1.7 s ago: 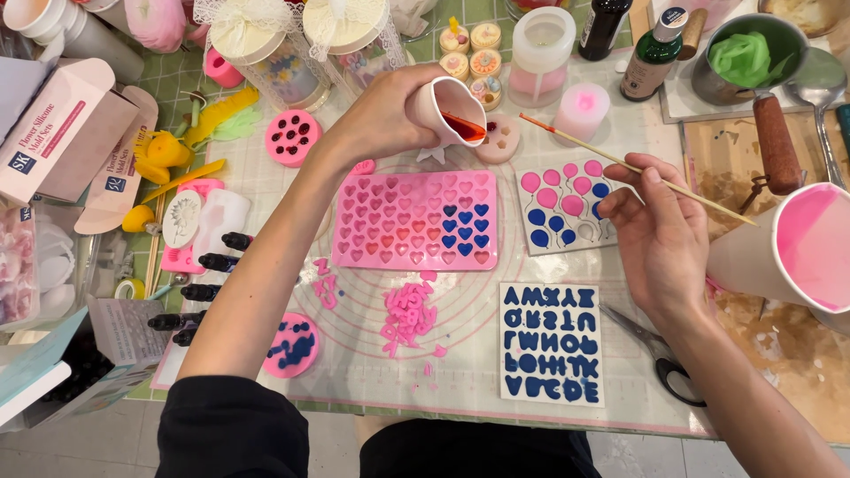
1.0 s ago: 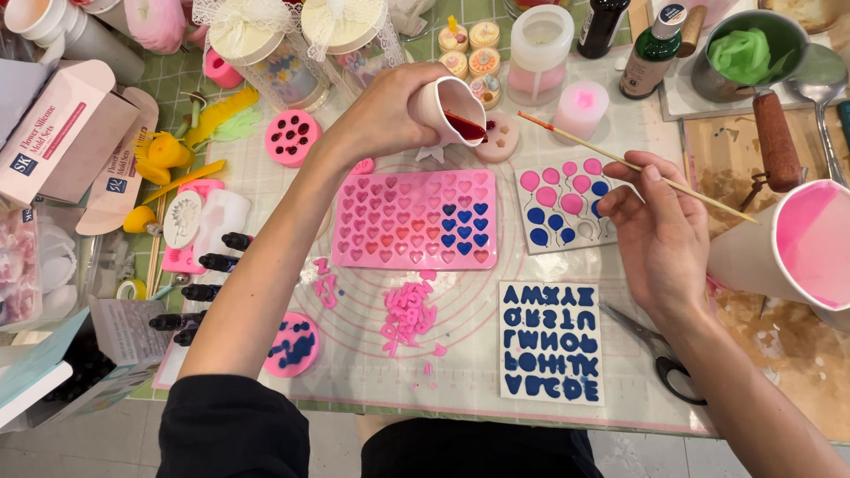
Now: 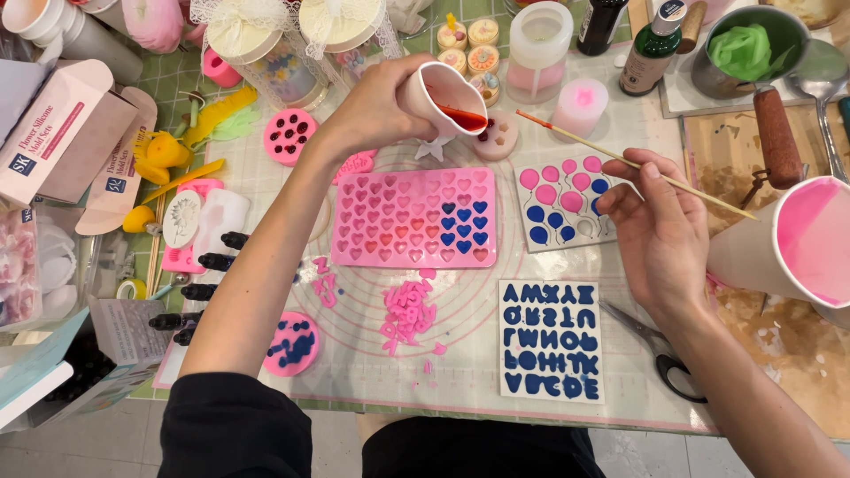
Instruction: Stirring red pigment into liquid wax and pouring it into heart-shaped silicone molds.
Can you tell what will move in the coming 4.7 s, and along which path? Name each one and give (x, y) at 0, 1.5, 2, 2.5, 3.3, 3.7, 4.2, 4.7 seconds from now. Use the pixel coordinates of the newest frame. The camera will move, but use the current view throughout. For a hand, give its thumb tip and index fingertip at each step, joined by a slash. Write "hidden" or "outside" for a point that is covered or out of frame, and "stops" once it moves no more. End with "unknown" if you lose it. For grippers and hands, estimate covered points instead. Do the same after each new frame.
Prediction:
white paper cup of red wax: (442, 100) (470, 96) (470, 94) (457, 99) (463, 108) (465, 108) (465, 108) (457, 100)
left hand: (434, 140)/(445, 82) (454, 129)/(475, 72) (456, 132)/(473, 73) (449, 138)/(467, 78) (450, 142)/(468, 90) (456, 140)/(474, 88) (460, 140)/(475, 85) (445, 140)/(459, 80)

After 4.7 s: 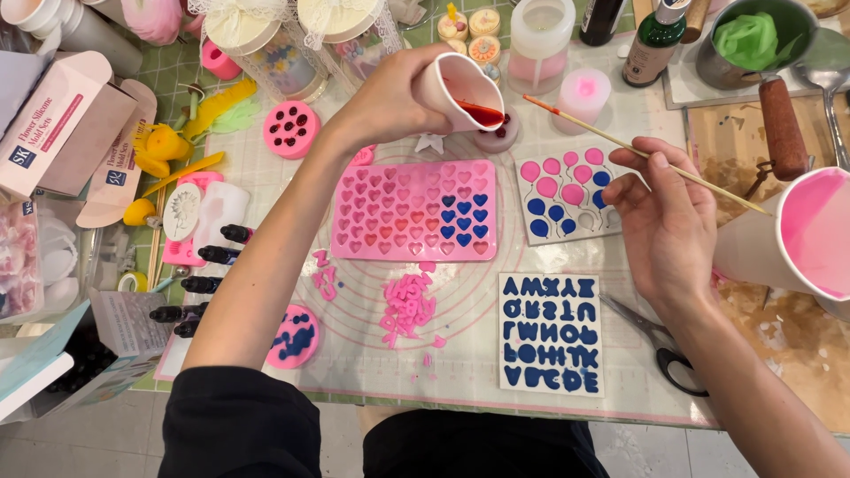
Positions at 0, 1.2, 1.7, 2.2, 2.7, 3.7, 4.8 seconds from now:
white paper cup of red wax: (460, 93) (345, 198) (349, 194) (351, 192) (350, 187) (336, 186) (333, 197)
left hand: (447, 133)/(462, 72) (342, 232)/(348, 180) (339, 229)/(353, 177) (344, 226)/(356, 174) (341, 224)/(353, 171) (328, 220)/(338, 171) (331, 232)/(336, 181)

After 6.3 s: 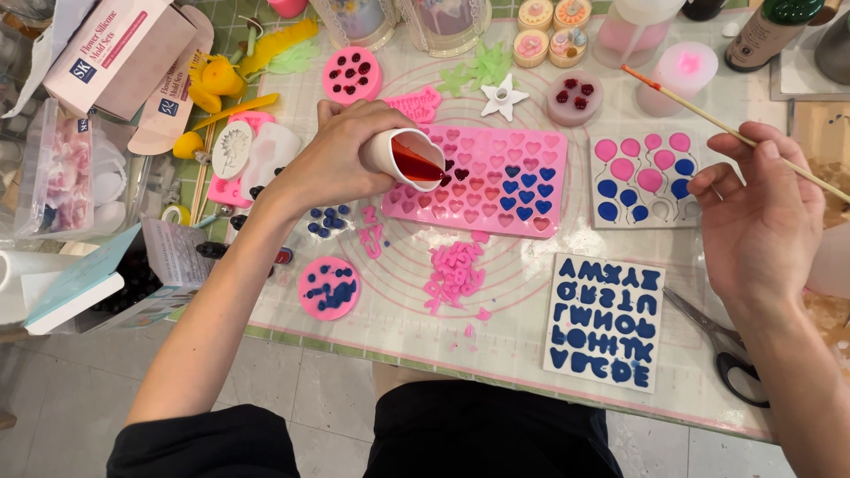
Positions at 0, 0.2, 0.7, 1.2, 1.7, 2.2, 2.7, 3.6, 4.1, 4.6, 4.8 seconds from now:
white paper cup of red wax: (404, 158) (403, 159) (405, 155) (410, 152) (538, 132) (646, 139) (645, 134) (651, 138) (655, 140) (655, 135) (661, 124)
wooden stirring stick with red tip: (740, 135) (739, 136) (740, 134) (745, 124) outside outside outside outside outside outside outside
left hand: (388, 190)/(412, 144) (389, 190)/(412, 143) (392, 189)/(410, 137) (400, 196)/(412, 135) (514, 183)/(551, 108) (605, 176)/(666, 119) (606, 169)/(662, 113) (609, 170)/(671, 118) (619, 175)/(679, 119) (615, 172)/(671, 114) (628, 162)/(673, 108)
right hand: (766, 151)/(747, 146) (766, 154)/(746, 145) (767, 152)/(747, 144) (778, 148)/(757, 145) outside outside outside/(835, 145) outside/(829, 143) outside/(836, 136) outside/(836, 138) outside/(848, 141)

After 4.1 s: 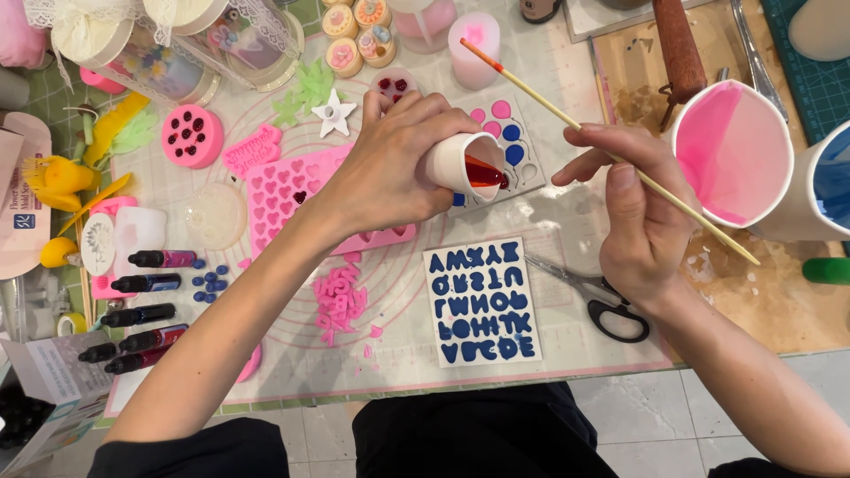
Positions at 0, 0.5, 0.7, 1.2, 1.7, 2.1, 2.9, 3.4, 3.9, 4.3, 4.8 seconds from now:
white paper cup of red wax: (467, 166) (466, 161) (465, 150) (496, 146) (501, 151) (504, 152) (495, 140) (286, 162) (188, 258) (248, 247) (263, 240)
wooden stirring stick with red tip: (610, 151) (613, 152) (616, 153) (621, 151) (620, 148) (618, 148) (625, 150) (624, 142) (553, 98) (557, 121) (559, 127)
left hand: (450, 206)/(479, 141) (445, 205)/(470, 139) (449, 195)/(470, 133) (476, 190)/(504, 121) (478, 188)/(509, 127) (482, 182)/(514, 131) (474, 186)/(496, 114) (295, 225)/(281, 126) (206, 303)/(178, 240) (266, 287)/(244, 231) (268, 276)/(261, 225)
right hand: (622, 167)/(594, 140) (626, 168)/(597, 142) (631, 174)/(605, 143) (641, 177)/(614, 143) (643, 177)/(618, 133) (639, 176)/(612, 143) (647, 181)/(623, 135) (644, 189)/(632, 147) (620, 186)/(600, 150) (611, 196)/(591, 151) (612, 202)/(590, 156)

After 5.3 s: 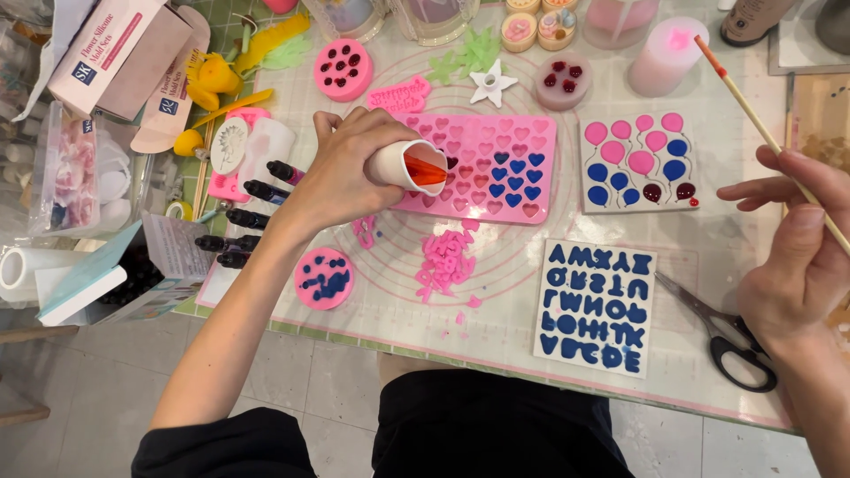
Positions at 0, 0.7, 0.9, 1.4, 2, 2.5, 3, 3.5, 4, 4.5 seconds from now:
white paper cup of red wax: (408, 166) (410, 165) (410, 166) (412, 163) (414, 165) (420, 164) (418, 166) (416, 164) (409, 161) (455, 148)
wooden stirring stick with red tip: (776, 147) (775, 150) (775, 152) (777, 151) (779, 152) (780, 152) (782, 151) (787, 147) (809, 168) outside
left hand: (399, 201)/(414, 151) (397, 199)/(418, 150) (399, 201)/(420, 154) (401, 199)/(421, 155) (400, 195)/(425, 153) (407, 192)/(434, 155) (406, 196)/(431, 159) (409, 193)/(432, 158) (402, 197)/(415, 144) (473, 197)/(455, 102)
right hand: (805, 207)/(785, 163) (805, 208)/(786, 164) (805, 210)/(785, 166) (806, 211)/(788, 165) (809, 210)/(788, 166) (810, 211)/(789, 166) (812, 210)/(793, 163) (818, 204)/(796, 159) (828, 201)/(811, 156) outside

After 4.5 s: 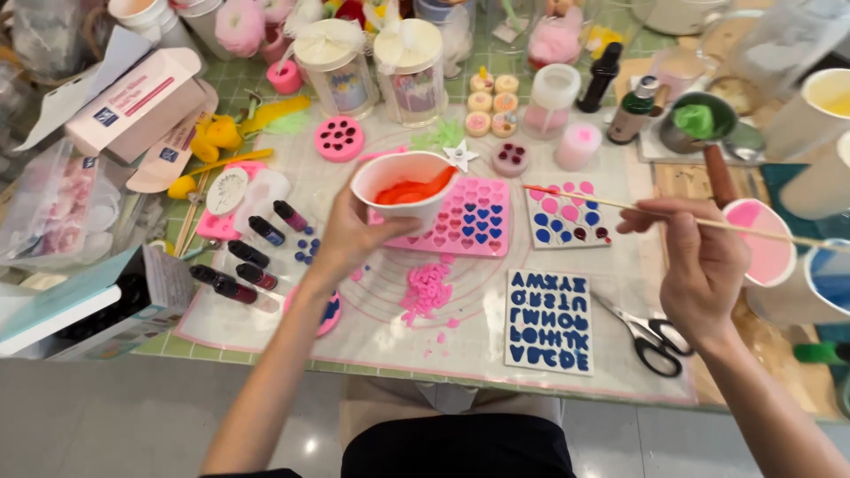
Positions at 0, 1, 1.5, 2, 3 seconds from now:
white paper cup of red wax: (404, 193) (734, 78) (802, 97) (788, 109) (765, 148)
wooden stirring stick with red tip: (691, 219) outside outside outside outside
white paper cup of pink wax: (752, 244) (752, 244) (752, 244) (796, 189) (785, 223)
left hand: (421, 228)/(401, 161) (741, 109)/(721, 21) (765, 118)/(811, 48) (752, 142)/(786, 78) (714, 176)/(759, 113)
right hand: (678, 214)/(649, 209) (780, 272)/(794, 246) outside (738, 207)/(798, 158) (750, 259)/(761, 252)

